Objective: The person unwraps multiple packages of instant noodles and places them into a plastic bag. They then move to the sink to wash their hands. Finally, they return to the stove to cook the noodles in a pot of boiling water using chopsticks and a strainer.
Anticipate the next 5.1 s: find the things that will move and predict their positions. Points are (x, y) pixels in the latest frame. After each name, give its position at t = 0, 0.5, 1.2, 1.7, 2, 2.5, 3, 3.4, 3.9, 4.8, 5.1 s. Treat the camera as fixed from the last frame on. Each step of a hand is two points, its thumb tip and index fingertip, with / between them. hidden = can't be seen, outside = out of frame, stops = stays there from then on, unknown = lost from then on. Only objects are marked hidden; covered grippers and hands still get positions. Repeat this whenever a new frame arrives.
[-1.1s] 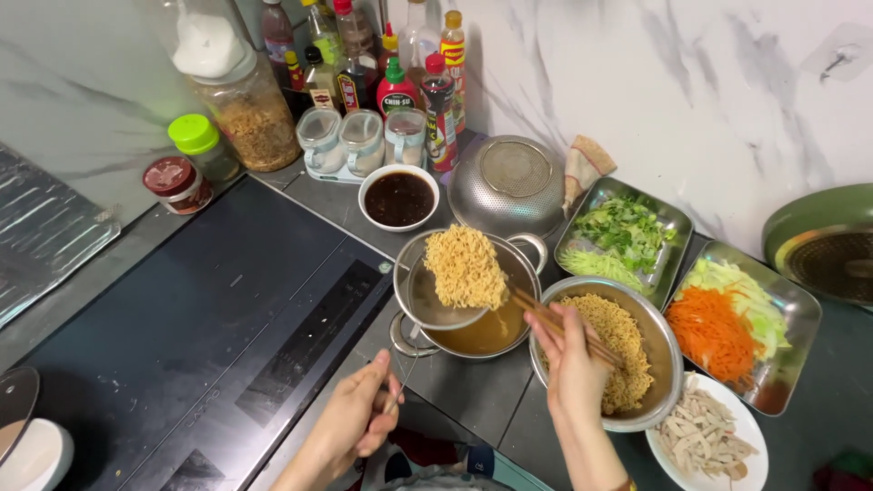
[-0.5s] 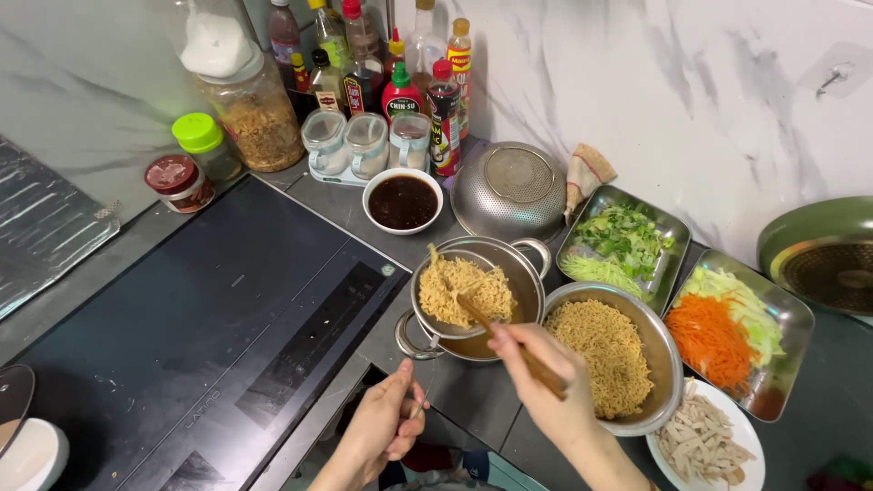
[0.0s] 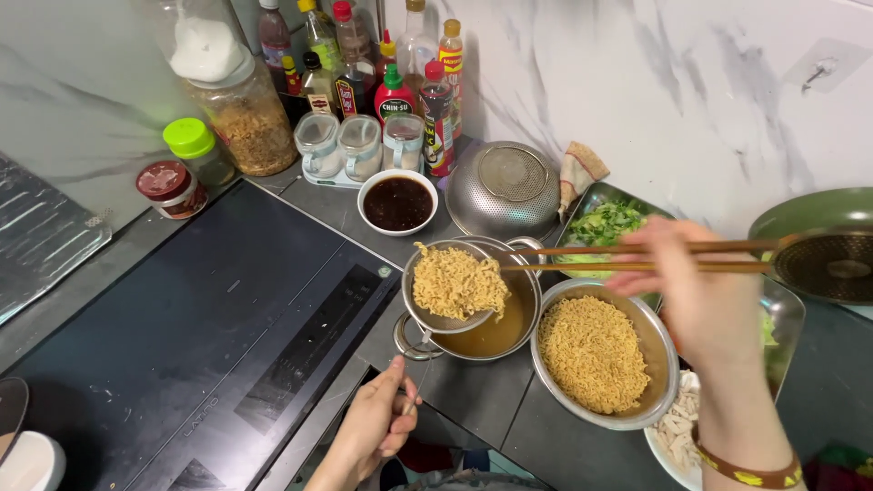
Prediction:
metal mesh strainer: (446, 296) (443, 302) (454, 305) (451, 297) (453, 302) (453, 305) (448, 296) (443, 288) (439, 278) (455, 296) (459, 301)
wooden chopsticks: (634, 258) (560, 318) (556, 293) (580, 294) (565, 274) (613, 284) (562, 312) (566, 355) (541, 308) (566, 282) (525, 305)
clump of cooked instant noodles: (458, 282) (456, 287) (463, 290) (464, 280) (463, 288) (465, 291) (455, 282) (450, 275) (449, 265) (463, 285) (463, 289)
right hand: (646, 232)/(622, 244) (571, 310)/(557, 307) (564, 281)/(549, 278) (592, 280)/(576, 283) (594, 277)/(583, 276) (629, 255)/(605, 267) (584, 310)/(570, 302) (572, 341)/(558, 333) (532, 293)/(524, 294) (581, 270)/(567, 254) (527, 298)/(515, 290)

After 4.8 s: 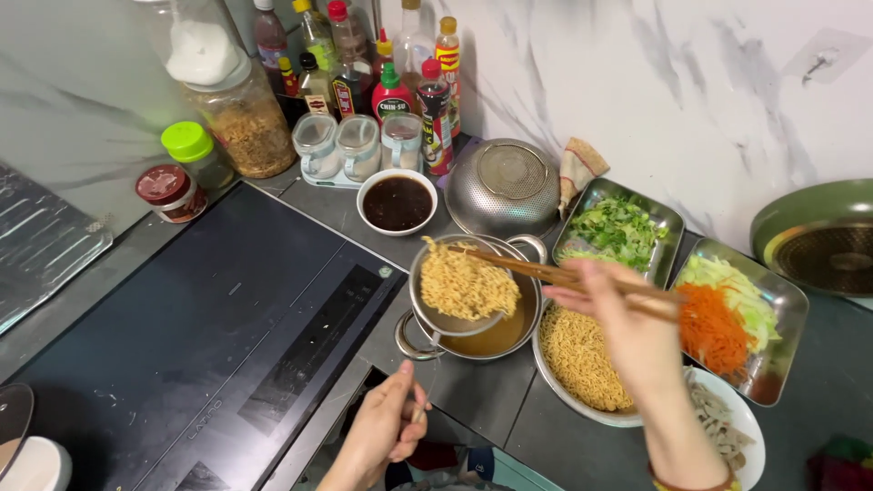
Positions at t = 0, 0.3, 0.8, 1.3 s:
wooden chopsticks: (570, 280) (529, 303) (537, 325) (599, 341)
left hand: (408, 362)/(422, 402) (416, 364)/(427, 405) (421, 352)/(435, 392) (415, 346)/(429, 385)
right hand: (585, 268)/(570, 252) (531, 296)/(518, 288) (545, 308)/(529, 304) (621, 314)/(597, 318)

